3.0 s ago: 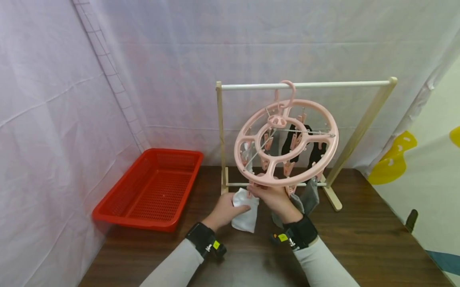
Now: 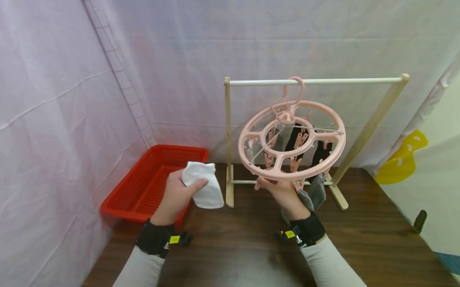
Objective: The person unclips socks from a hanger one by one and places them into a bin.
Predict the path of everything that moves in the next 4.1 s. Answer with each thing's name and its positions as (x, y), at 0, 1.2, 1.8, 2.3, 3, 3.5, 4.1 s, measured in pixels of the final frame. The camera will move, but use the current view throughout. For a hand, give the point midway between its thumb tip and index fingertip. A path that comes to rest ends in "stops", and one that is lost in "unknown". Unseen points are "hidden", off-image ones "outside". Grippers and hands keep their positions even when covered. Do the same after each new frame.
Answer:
white sock: (203, 185) (172, 192) (177, 192) (190, 188) stops
left hand: (204, 176) (174, 185) (172, 177) (171, 173) (204, 167) (253, 170) (259, 170)

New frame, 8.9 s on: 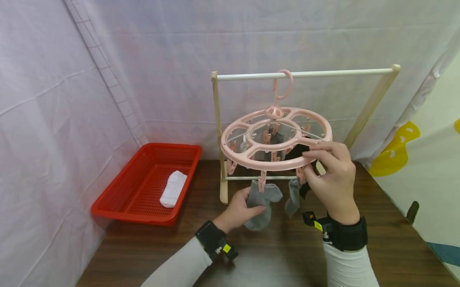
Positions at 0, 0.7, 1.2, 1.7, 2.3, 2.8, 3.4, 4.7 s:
right hand: (303, 157) (297, 166) (279, 191) (267, 200) (264, 185) (257, 181) stops

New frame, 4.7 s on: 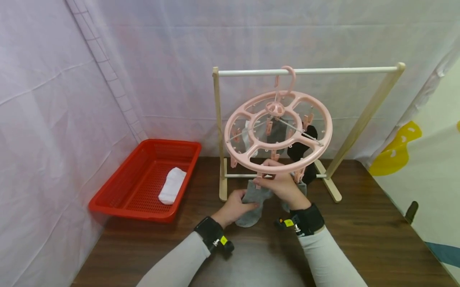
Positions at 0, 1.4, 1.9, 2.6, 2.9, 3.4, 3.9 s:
gray sock: (253, 203) (252, 205) (252, 206) (252, 202) (244, 199) (231, 192) (209, 177)
left hand: (257, 201) (256, 201) (257, 200) (255, 198) (249, 194) (235, 187) (211, 169)

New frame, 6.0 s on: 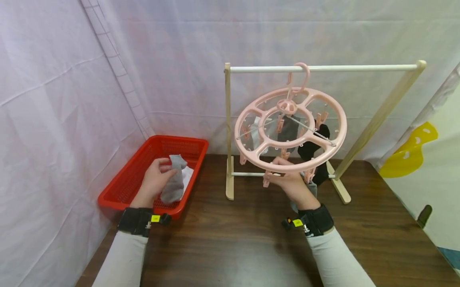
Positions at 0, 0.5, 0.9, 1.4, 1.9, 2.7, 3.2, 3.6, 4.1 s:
left hand: (171, 165) (172, 163) (179, 163) (211, 164) (243, 161) (259, 163) (259, 160) (255, 158) (253, 157)
right hand: (265, 173) (265, 174) (264, 175) (263, 175) (262, 175) (259, 172) (259, 174) (269, 190) (327, 159)

